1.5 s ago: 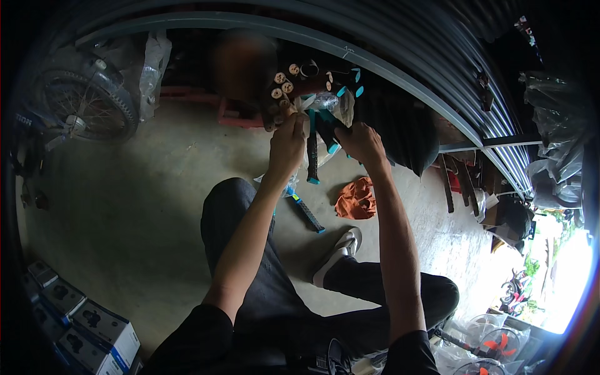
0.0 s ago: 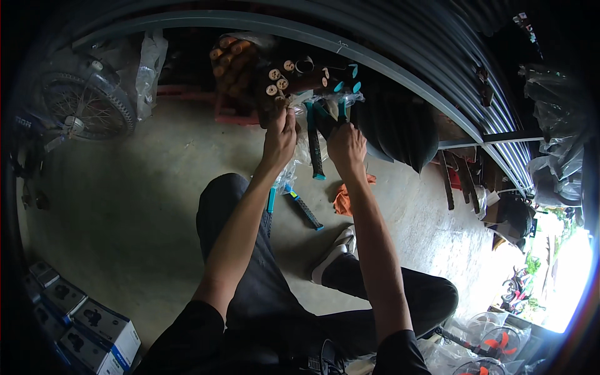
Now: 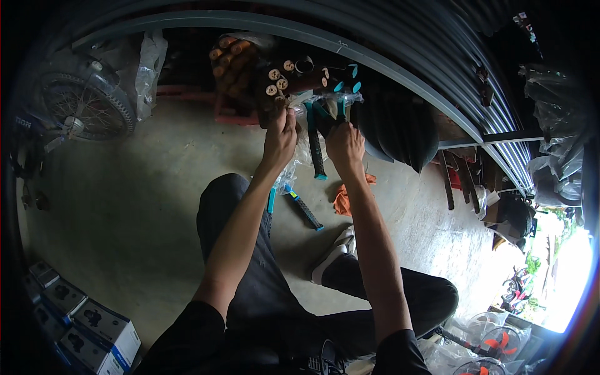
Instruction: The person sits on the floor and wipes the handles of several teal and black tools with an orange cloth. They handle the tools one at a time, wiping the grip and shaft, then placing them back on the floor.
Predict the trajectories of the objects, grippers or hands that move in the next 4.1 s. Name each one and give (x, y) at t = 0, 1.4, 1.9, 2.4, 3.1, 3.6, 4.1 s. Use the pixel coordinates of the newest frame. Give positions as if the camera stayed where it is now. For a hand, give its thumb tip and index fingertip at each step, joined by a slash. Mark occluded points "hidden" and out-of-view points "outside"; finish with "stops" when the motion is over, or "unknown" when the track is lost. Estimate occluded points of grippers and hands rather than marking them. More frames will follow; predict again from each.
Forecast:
teal and black hammer: (342, 118) (338, 131) stops
blue, yellow and black hammer: (301, 204) (299, 202) (305, 217) (349, 232) (336, 126) (330, 122) (326, 119)
left hand: (295, 113)/(285, 99) (287, 108)/(288, 113) (287, 106)/(288, 112) (286, 103)/(291, 113) (284, 103)/(291, 112) (292, 107)/(296, 111) (293, 119)/(291, 117)
right hand: (339, 129)/(341, 133) (302, 218)/(312, 206) (309, 240)/(319, 232) (349, 250)/(349, 253) (342, 142)/(354, 140) (336, 134)/(345, 138) (327, 130)/(339, 134)

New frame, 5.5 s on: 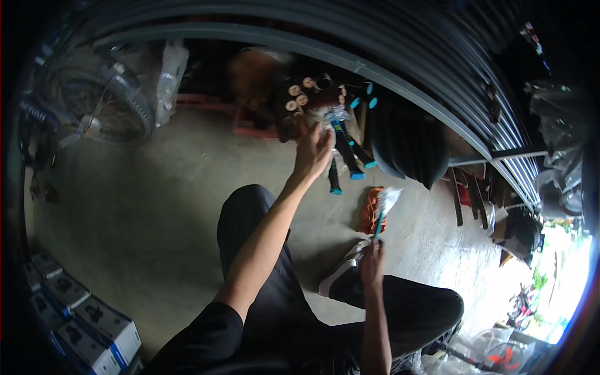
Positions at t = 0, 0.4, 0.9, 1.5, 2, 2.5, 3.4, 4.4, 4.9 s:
teal and black hammer with wrapped head: (379, 228) (366, 137) (352, 138) (358, 151) stops
clear plastic bag: (321, 127) (316, 138) (313, 134) (327, 139) (314, 137) (299, 136) (311, 149) (318, 136) (337, 136)
left hand: (330, 132)/(326, 127) (324, 138)/(320, 131) (322, 141)/(315, 133) (335, 148)/(327, 143) (327, 142)/(320, 139) (332, 146)/(325, 141) (339, 152)/(336, 147) (325, 164)/(318, 158) (328, 161)/(319, 154)
right hand: (370, 242)/(368, 238) (373, 151)/(379, 148) (352, 138)/(362, 144) (400, 237)/(403, 227) (371, 267)/(375, 259) (383, 253)/(389, 243) (462, 218)/(476, 201) (500, 238)/(520, 222) (350, 215)/(375, 211)

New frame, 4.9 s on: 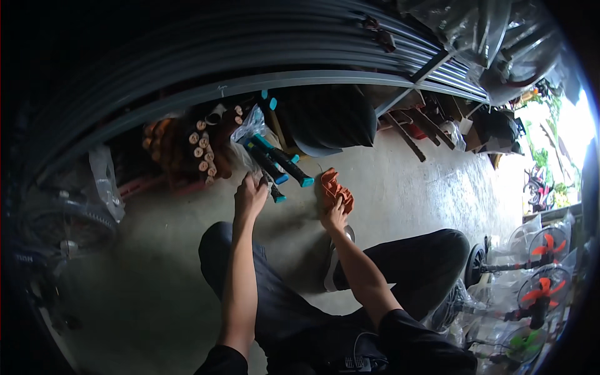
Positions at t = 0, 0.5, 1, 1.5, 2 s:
orange cloth: (335, 192) (307, 217) (334, 180) (372, 130) (323, 35)
clear plastic bag: (246, 156) (243, 168) stops
left hand: (258, 178)/(249, 176) (266, 176)/(262, 162) (309, 195)/(319, 189) (295, 201)/(303, 195) (109, 98)/(91, 93)
right hand: (317, 209)/(338, 193) (304, 211)/(301, 211) (342, 186)/(347, 143) (340, 128)/(358, 95) (318, 33)/(325, 21)

